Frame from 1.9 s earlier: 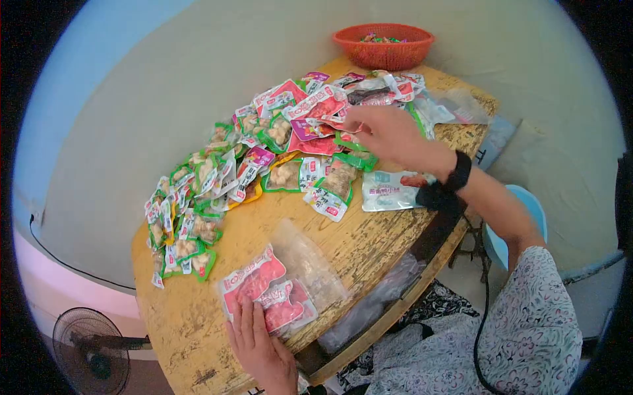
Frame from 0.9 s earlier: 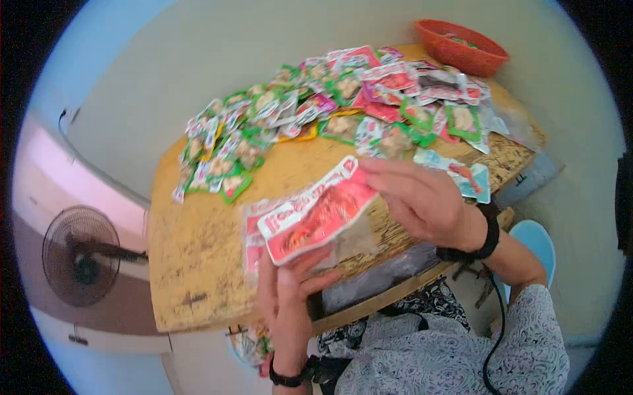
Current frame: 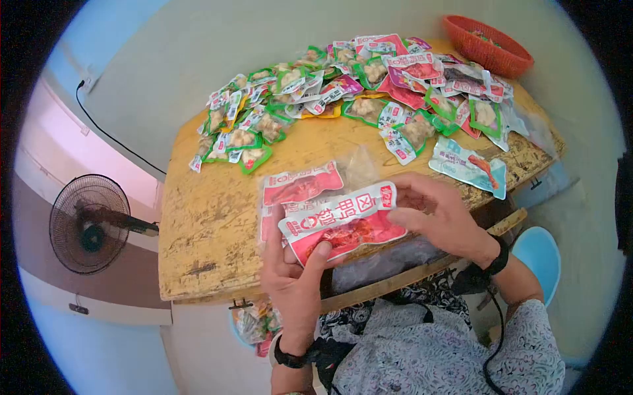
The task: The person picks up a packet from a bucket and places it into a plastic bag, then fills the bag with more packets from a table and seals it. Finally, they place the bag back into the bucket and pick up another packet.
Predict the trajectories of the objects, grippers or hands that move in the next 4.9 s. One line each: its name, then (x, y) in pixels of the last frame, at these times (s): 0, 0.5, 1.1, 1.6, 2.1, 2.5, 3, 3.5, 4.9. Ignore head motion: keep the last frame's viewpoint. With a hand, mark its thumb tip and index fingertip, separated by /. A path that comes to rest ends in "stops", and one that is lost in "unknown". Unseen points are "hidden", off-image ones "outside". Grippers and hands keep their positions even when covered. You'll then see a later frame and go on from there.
clear zip bag with red snack packets: (312, 193) (312, 193) (312, 193) (322, 199) (312, 207) (314, 208) (318, 210) (313, 211) (329, 200)
red and white duck wing snack packet: (342, 223) (409, 181) (420, 170) (405, 186) (381, 194) (318, 217) (313, 224) (297, 221) (315, 208)
left hand: (326, 244)/(277, 208) (355, 237)/(308, 195) (382, 223)/(360, 207) (373, 215)/(366, 212) (366, 219)/(360, 214) (377, 222)/(374, 213) (305, 254)/(245, 209) (316, 246)/(246, 208) (309, 243)/(263, 209)
right hand: (391, 213)/(381, 194) (450, 175)/(442, 174) (447, 169)/(449, 180) (434, 183)/(432, 190) (412, 181)/(410, 179) (359, 204)/(351, 194) (355, 206)/(364, 214) (342, 205)/(346, 209) (411, 104)/(415, 101)

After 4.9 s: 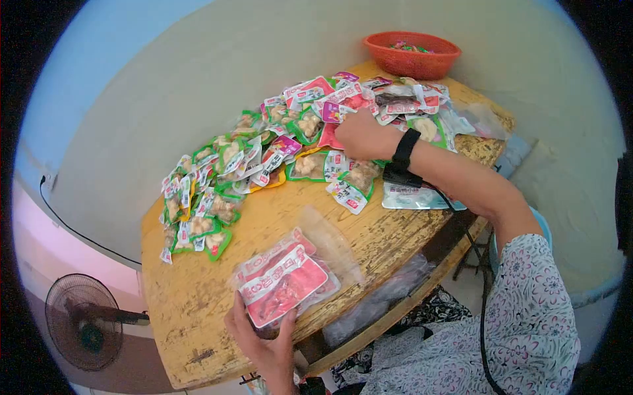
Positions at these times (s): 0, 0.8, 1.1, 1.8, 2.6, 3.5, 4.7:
clear zip bag with red snack packets: (295, 272) (283, 265) (283, 265) (283, 265) (283, 265) (285, 279) (282, 285)
red and white duck wing snack packet: (283, 286) (282, 290) (281, 292) (281, 292) (281, 292) (256, 313) (249, 318)
red and white duck wing snack packet: (332, 136) (326, 298) (314, 301) (324, 293) (364, 214) (301, 262) (263, 273)
left hand: (289, 315)/(238, 296) (289, 318)/(257, 290) (290, 314)/(278, 296) (315, 304)/(291, 290) (350, 257)/(325, 249) (341, 259)/(336, 257) (339, 277)/(333, 272)
right hand: (349, 148)/(353, 142) (331, 277)/(316, 271) (335, 259)/(325, 251) (348, 283)/(354, 267) (389, 196)/(380, 190) (333, 242)/(319, 225) (322, 268)/(291, 238)

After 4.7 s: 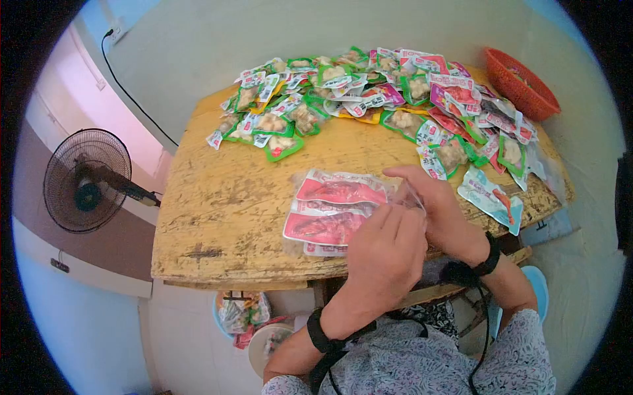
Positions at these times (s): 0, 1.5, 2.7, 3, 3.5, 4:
clear zip bag with red snack packets: (348, 212) (317, 160) (334, 160) (329, 155) (368, 146) (340, 147)
left hand: (419, 228)/(420, 219) (317, 189)/(286, 149) (359, 212)/(331, 171) (358, 207)/(333, 172) (396, 242)/(377, 188) (358, 231)/(324, 175)
right hand: (397, 214)/(389, 170) (366, 56)/(355, 55) (387, 192)/(368, 141) (375, 174)/(370, 131) (385, 217)/(379, 167) (397, 209)/(374, 175)

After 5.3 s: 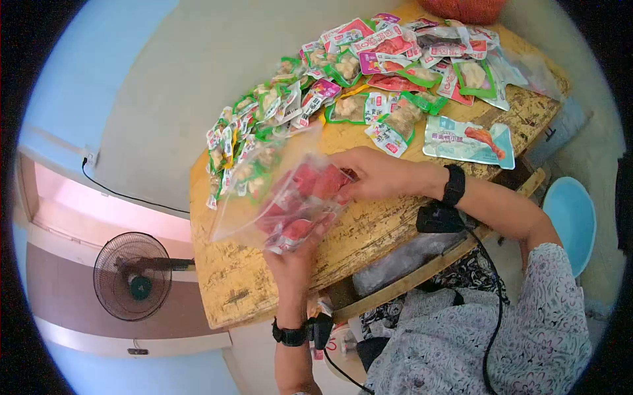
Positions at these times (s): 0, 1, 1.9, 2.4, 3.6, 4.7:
clear zip bag with red snack packets: (287, 193) (285, 187) (289, 194) (278, 191) (263, 196) (282, 180)
left hand: (321, 227)/(307, 213) (305, 221)/(300, 201) (308, 234)/(292, 213) (296, 227)/(267, 199) (195, 202)/(199, 191) (254, 136)/(243, 130)
right hand: (337, 200)/(323, 186) (315, 195)/(299, 167) (337, 213)/(325, 199) (324, 205)/(305, 180) (262, 116)/(261, 121) (273, 111)/(274, 112)

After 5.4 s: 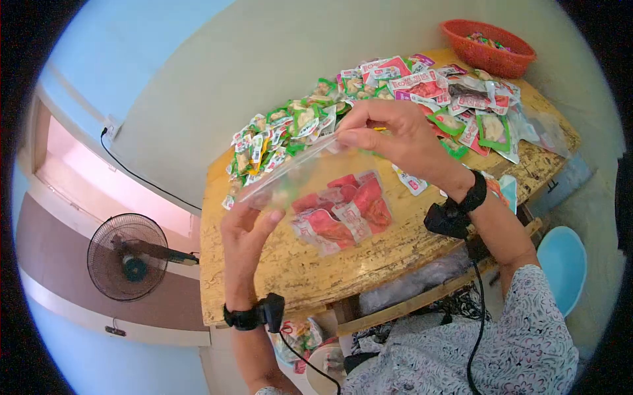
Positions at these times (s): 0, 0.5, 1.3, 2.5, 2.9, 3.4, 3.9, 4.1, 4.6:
clear zip bag with red snack packets: (328, 193) (322, 186) (337, 197) (301, 230) (246, 337) (312, 374) (338, 368) (343, 368) (341, 354)
left hand: (274, 202)/(274, 184) (264, 201)/(276, 192) (299, 207)/(269, 169) (287, 235)/(279, 224) (239, 346)/(232, 338) (309, 377)/(307, 380) (342, 373)/(342, 375) (349, 371)/(346, 373) (350, 356)/(348, 357)
right hand: (346, 140)/(343, 140) (349, 147)/(338, 146) (357, 166)/(372, 172) (352, 178)/(358, 180) (340, 257)/(343, 251) (336, 259)/(334, 255) (345, 243)/(344, 237) (350, 230)/(348, 223) (359, 228)/(358, 216)

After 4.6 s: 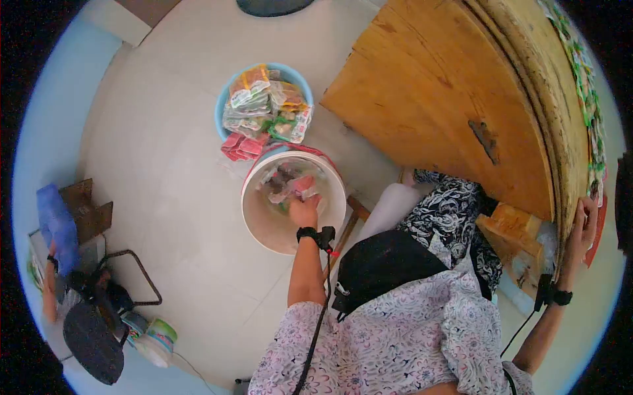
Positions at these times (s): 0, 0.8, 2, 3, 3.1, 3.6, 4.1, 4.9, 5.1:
clear zip bag with red snack packets: (302, 188) (315, 185) hidden hidden hidden hidden hidden hidden hidden
empty clear zip bag: hidden hidden hidden (566, 270) (571, 273) (583, 274) (592, 257) (591, 194) (585, 187)
left hand: (312, 199)/(305, 198) (312, 175)/(312, 167) (538, 268)/(554, 264) (591, 262)/(592, 255) (604, 262)/(606, 251) (608, 254)/(611, 239) unknown
right hand: (580, 209)/(581, 199) (581, 213)/(583, 205) (569, 288)/(570, 283) (551, 289)/(554, 286) (559, 293)/(565, 286) (588, 267)/(594, 255) (592, 251)/(606, 226) (597, 212)/(601, 202) (592, 200)/(598, 187)

